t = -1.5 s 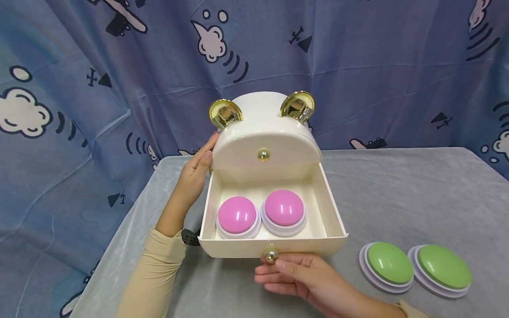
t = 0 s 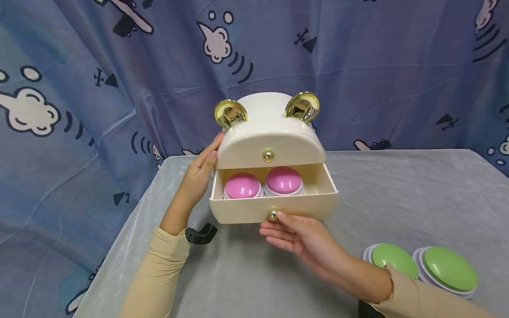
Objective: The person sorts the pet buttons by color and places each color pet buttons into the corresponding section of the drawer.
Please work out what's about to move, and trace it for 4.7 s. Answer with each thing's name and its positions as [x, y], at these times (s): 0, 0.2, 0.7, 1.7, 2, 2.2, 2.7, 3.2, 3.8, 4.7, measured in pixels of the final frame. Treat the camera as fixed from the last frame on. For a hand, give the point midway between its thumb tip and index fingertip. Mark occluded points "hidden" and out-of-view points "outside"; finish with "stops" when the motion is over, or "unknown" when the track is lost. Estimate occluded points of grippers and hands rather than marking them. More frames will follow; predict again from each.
white rectangular drawer with gold knob: [274, 199] [273, 196] [272, 191] [270, 181] stops
white curved drawer with gold knob: hidden hidden hidden [252, 203] [252, 203] [252, 203] [252, 203] [252, 203] [270, 201] [271, 205]
right hand: [280, 216] [279, 211] [277, 200] [275, 188] [276, 186] [276, 186] [275, 188] [272, 216] [275, 204] [274, 215]

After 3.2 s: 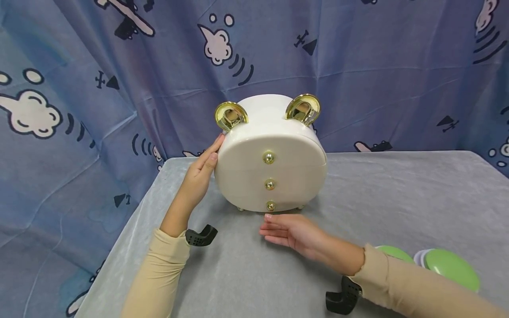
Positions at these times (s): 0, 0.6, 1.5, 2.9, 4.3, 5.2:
white curved drawer with gold knob: [270, 203] [270, 203] [272, 207] [275, 225] [276, 236] [276, 238]
right hand: [273, 218] [276, 205] [275, 217] [278, 253] [281, 277] [339, 268]

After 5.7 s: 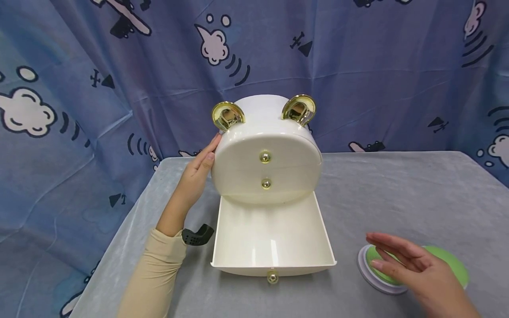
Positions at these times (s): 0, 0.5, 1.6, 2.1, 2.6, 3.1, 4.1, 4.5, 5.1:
green pet button: [383, 268] [383, 268] [384, 266] [376, 245] [326, 217] [286, 219] [270, 221] stops
right hand: [377, 242] [392, 242] [385, 260] [381, 233] [334, 209] [291, 215] [277, 217] stops

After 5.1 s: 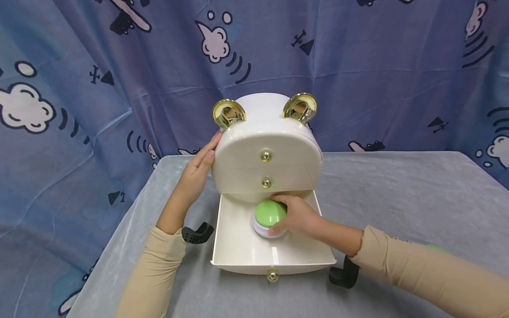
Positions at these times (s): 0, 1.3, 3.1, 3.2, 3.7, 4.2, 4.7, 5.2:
green pet button: [436, 248] [436, 248] [436, 269] [436, 269] [396, 234] [325, 220] [300, 229] [293, 241]
right hand: [278, 213] [344, 211] [445, 260] [444, 261] [405, 224] [334, 215] [304, 227] [298, 243]

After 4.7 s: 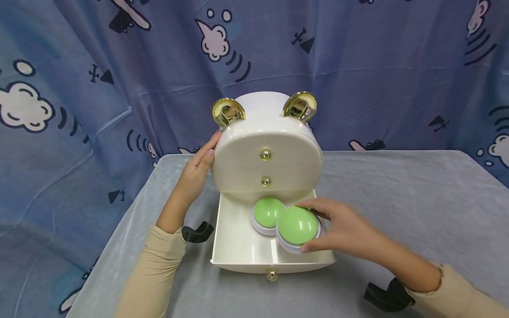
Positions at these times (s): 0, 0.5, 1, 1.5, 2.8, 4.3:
white curved drawer with gold knob: [272, 234] [272, 234] [272, 234] [272, 234] [272, 234] [268, 215]
green pet button: [299, 229] [293, 240] stops
right hand: [304, 227] [298, 242] [298, 240] [291, 278] [279, 276] [275, 232]

